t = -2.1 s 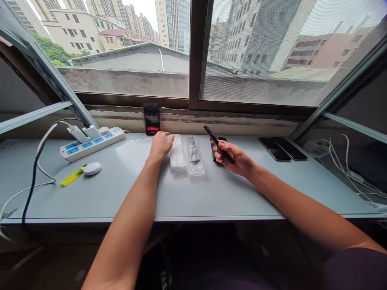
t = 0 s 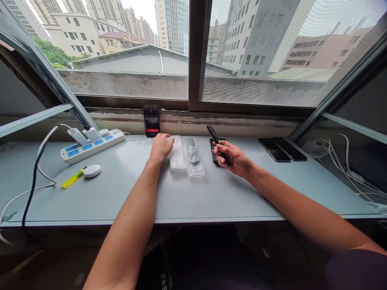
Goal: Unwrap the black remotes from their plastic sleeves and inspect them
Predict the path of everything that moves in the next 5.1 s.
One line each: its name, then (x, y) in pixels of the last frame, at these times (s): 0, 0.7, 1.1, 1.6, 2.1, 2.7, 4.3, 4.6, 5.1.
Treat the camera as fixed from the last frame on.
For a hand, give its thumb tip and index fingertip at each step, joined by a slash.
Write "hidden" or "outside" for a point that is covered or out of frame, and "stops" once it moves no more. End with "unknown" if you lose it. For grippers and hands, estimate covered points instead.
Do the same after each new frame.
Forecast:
right hand: (217, 145)/(216, 146) (217, 149)/(215, 141) (216, 152)/(214, 143) (220, 140)/(215, 143) (223, 137)/(219, 143) (215, 152)/(218, 139) (219, 142)/(213, 137) stops

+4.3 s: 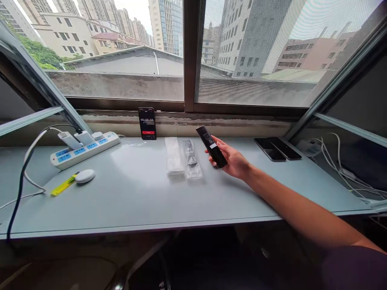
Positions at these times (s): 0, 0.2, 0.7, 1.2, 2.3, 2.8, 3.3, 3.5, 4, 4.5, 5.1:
right hand: (216, 144)/(210, 138) (217, 144)/(209, 138) (218, 142)/(210, 138) (216, 145)/(211, 138) (212, 153)/(216, 141) (213, 151)/(214, 139) (218, 140)/(213, 144) (215, 146)/(214, 148) (219, 141)/(214, 138) (210, 156)/(214, 143) (215, 145)/(210, 142)

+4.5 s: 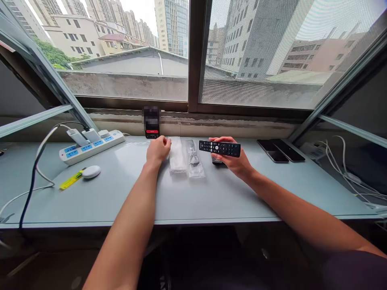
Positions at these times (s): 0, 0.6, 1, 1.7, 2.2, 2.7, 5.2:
black remote control: (220, 148) (214, 147) (207, 148) (204, 154) (202, 147) stops
black remote control: (193, 155) (193, 155) (193, 155) (193, 155) (193, 155) (197, 155) (202, 160)
clear plastic sleeve: (194, 160) (194, 160) (194, 160) (194, 160) (194, 160) (197, 155) (203, 161)
left hand: (169, 140)/(167, 146) (169, 141)/(166, 147) (167, 142)/(165, 148) (176, 143)/(175, 144) (182, 150)/(182, 148) (180, 144)/(181, 145) unknown
right hand: (213, 155)/(217, 143) (217, 145)/(213, 142) (212, 150)/(212, 145) (204, 167)/(198, 157) (203, 171)/(195, 174) (209, 157)/(205, 157) (203, 161)/(202, 167)

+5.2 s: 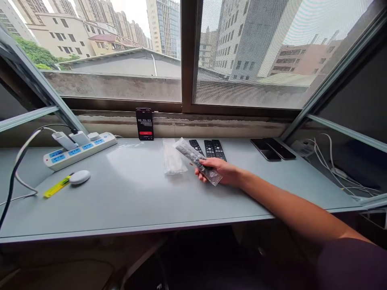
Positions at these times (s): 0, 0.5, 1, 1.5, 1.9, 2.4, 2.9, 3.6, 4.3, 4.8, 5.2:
white oval earbud case: (80, 177) (80, 177) (80, 177) (80, 177) (88, 170) (111, 172) (117, 175) (117, 175) (120, 176) stops
white earbud: hidden hidden (156, 162) hidden hidden hidden hidden (114, 170) (117, 171) (116, 171) hidden

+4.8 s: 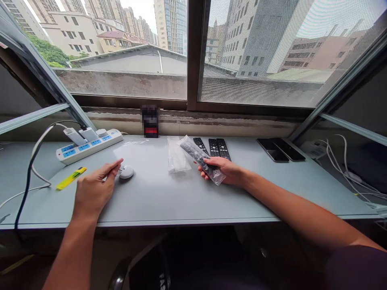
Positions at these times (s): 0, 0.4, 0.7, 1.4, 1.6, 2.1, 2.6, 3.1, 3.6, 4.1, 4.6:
black remote control: (203, 160) (202, 160) (202, 160) (201, 160) (201, 160) (204, 167) hidden hidden hidden (204, 167) (203, 170)
clear plastic sleeve: (203, 160) (202, 161) (203, 161) (202, 161) (202, 161) (205, 170) (214, 188) (214, 188) (214, 188) (214, 188) (204, 172)
white oval earbud case: (126, 172) (127, 172) (134, 171) (146, 169) (149, 169) (149, 171) (150, 169) (150, 170) (150, 173) (116, 167) (115, 167)
white earbud: (122, 168) hidden hidden hidden (144, 169) (144, 171) (142, 169) hidden hidden hidden hidden
left hand: (115, 168)/(119, 160) (120, 170)/(124, 161) (125, 173)/(131, 165) (140, 172)/(146, 165) (141, 167)/(143, 163) (136, 165)/(135, 159) (139, 172)/(141, 167) (143, 176)/(148, 169) (144, 179)/(151, 173) (122, 166)/(120, 167) (191, 128)/(191, 130)
right hand: (202, 162)/(197, 161) (202, 162)/(198, 162) (202, 161)/(198, 162) (202, 162)/(198, 162) (202, 162)/(198, 162) (205, 167)/(211, 167) (150, 179)/(143, 163) (148, 177)/(142, 165) (150, 178)/(136, 161) (193, 158)/(189, 156) (200, 171)/(199, 158)

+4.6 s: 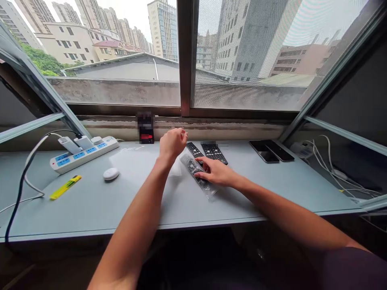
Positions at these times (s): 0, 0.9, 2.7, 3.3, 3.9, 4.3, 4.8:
black remote control: (198, 173) (198, 160) (205, 155) (205, 154) (206, 152) (207, 153) (203, 157)
clear plastic sleeve: (199, 176) (196, 158) (161, 147) (173, 159) (172, 165) stops
left hand: (186, 133)/(186, 135) (190, 137)/(189, 141) (157, 130)/(157, 134) (171, 144)/(166, 135) (179, 151)/(180, 150) (177, 150)/(176, 147) (176, 150)/(175, 148)
right hand: (195, 175)/(194, 162) (195, 165)/(197, 167) (209, 151)/(198, 153) (207, 149)/(202, 154) (209, 147)/(205, 149) (203, 159)/(205, 150) (203, 155)/(200, 151)

